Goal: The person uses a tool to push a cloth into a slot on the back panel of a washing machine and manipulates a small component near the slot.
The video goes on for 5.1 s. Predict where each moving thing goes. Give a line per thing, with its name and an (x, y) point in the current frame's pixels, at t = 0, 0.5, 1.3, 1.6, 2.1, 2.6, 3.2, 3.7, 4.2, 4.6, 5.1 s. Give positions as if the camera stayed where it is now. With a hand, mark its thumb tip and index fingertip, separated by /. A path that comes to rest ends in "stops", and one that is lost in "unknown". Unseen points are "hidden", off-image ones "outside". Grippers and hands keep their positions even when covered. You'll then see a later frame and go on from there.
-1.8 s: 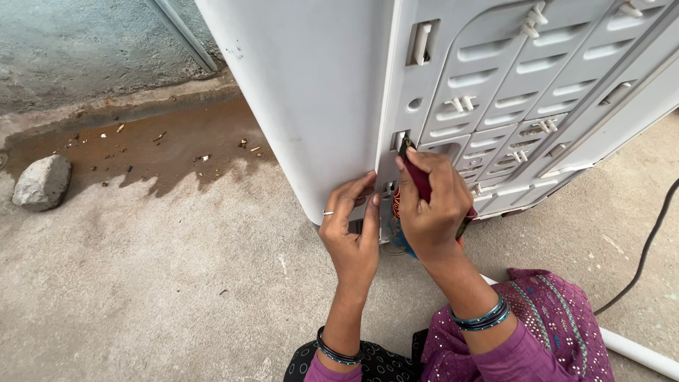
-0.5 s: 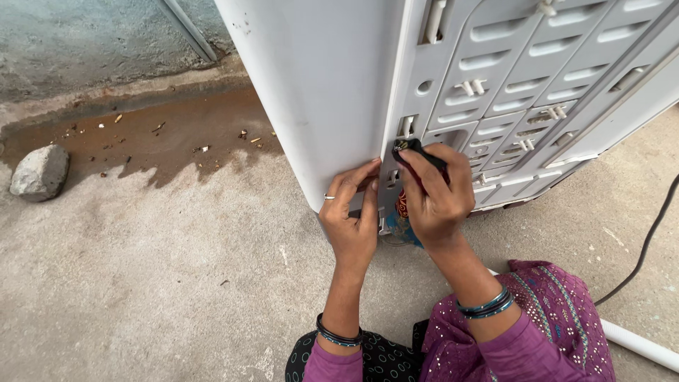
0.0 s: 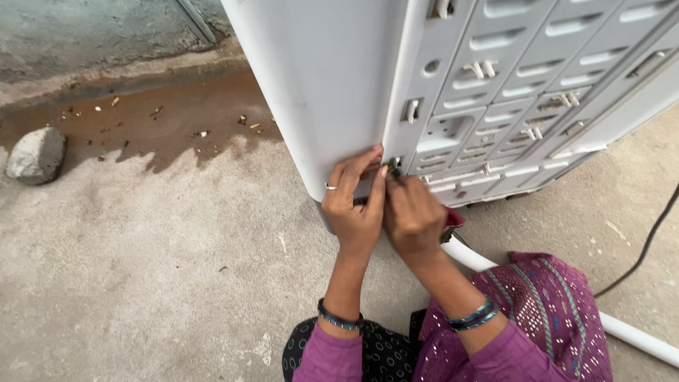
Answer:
multicoloured patterned cloth: (397, 175) (406, 194) (401, 223) (400, 239) (404, 242) (400, 232) (403, 217) (398, 198) (379, 218) (459, 188) (409, 194)
left hand: (381, 168)/(377, 148) (383, 172)/(379, 146) (374, 191)/(373, 187) (395, 198)/(397, 190) (391, 197)/(387, 192) (391, 195)/(388, 191) (387, 193)/(383, 189) (380, 191)/(387, 184) (358, 191)/(365, 188) (375, 193)/(376, 188) (398, 184)/(386, 178)
right hand: (389, 187)/(394, 180) (397, 180)/(403, 173) (404, 189)/(410, 181) (411, 200)/(409, 184) (400, 211)/(397, 198) (399, 212)/(406, 198) (397, 205)/(403, 196) (393, 186)/(399, 178) (390, 174)/(391, 179) (385, 182)/(389, 176) (393, 181)/(399, 175)

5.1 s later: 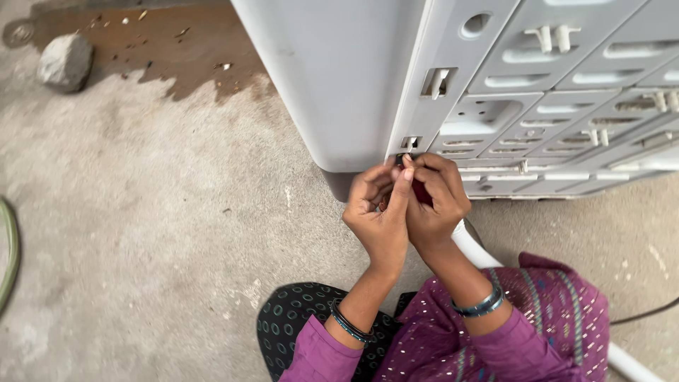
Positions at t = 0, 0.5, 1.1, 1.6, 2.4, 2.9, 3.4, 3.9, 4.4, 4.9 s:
multicoloured patterned cloth: (418, 188) (432, 199) (432, 197) (438, 230) (442, 200) (358, 222) (441, 206) (358, 234) (445, 206) (368, 228)
left hand: (407, 174)/(397, 163) (412, 172)/(407, 168) (407, 166)/(402, 166) (423, 169)/(421, 162) (404, 164)/(401, 165) (416, 167)/(417, 163) (407, 165)/(405, 169) (415, 170)/(416, 171) (410, 164)/(406, 166) (415, 179)/(420, 175)
right hand: (404, 169)/(412, 164) (448, 208)/(477, 154) (469, 192)/(469, 166) (456, 202)/(450, 188) (475, 189)/(471, 181) (471, 191)/(467, 182) stops

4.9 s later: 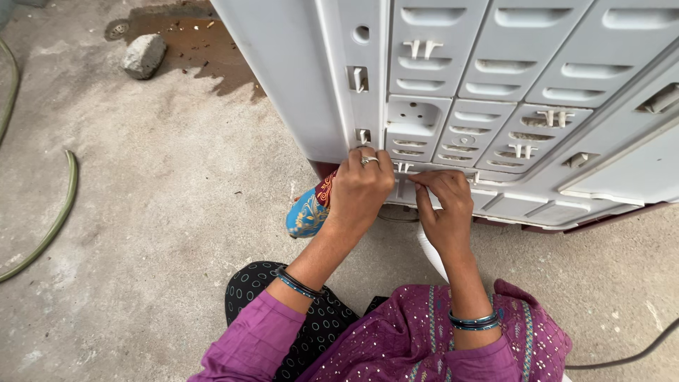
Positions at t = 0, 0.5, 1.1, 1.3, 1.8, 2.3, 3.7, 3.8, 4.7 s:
multicoloured patterned cloth: (316, 202) (391, 196) (394, 211) (395, 213) (377, 215) (375, 193) (372, 199) (371, 201) (366, 198)
left hand: (367, 166)/(369, 161) (364, 153)/(356, 153) (380, 181)/(372, 179) (388, 185)/(378, 180) (379, 192)/(380, 162) (374, 192)/(367, 167) (363, 181)/(366, 173) (361, 180)/(367, 184) (359, 180)/(366, 169)
right hand: (421, 186)/(413, 179) (422, 187)/(414, 179) (419, 183)/(412, 175) (406, 189)/(407, 173) (393, 200)/(402, 189) (415, 185)/(417, 178) (410, 168)/(409, 162) (403, 173)/(407, 157) (396, 187)/(391, 172)

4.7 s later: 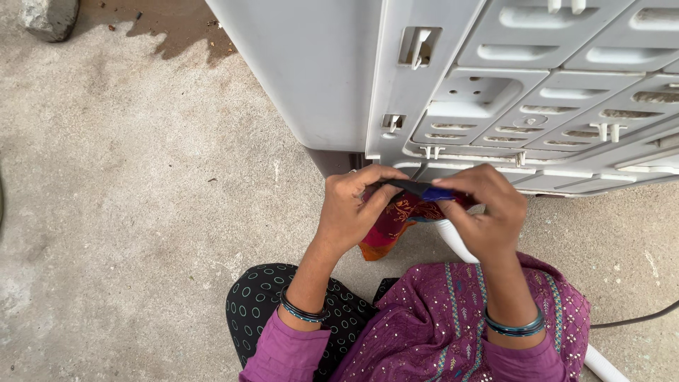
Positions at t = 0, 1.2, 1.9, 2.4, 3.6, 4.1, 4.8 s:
multicoloured patterned cloth: (405, 209) (408, 212) (393, 210) (406, 218) (398, 206) (400, 221) (414, 185)
left hand: (394, 187)/(404, 174) (401, 187)/(401, 176) (400, 182)/(404, 174) (405, 187)/(407, 178) (400, 174)/(402, 164) (403, 179)/(409, 171) (410, 179)/(413, 169)
right hand: (440, 194)/(439, 180) (417, 194)/(425, 182) (410, 203)/(406, 193) (412, 202)/(421, 179) (402, 195)/(407, 177) (413, 197)/(425, 175) (411, 195)/(415, 192)

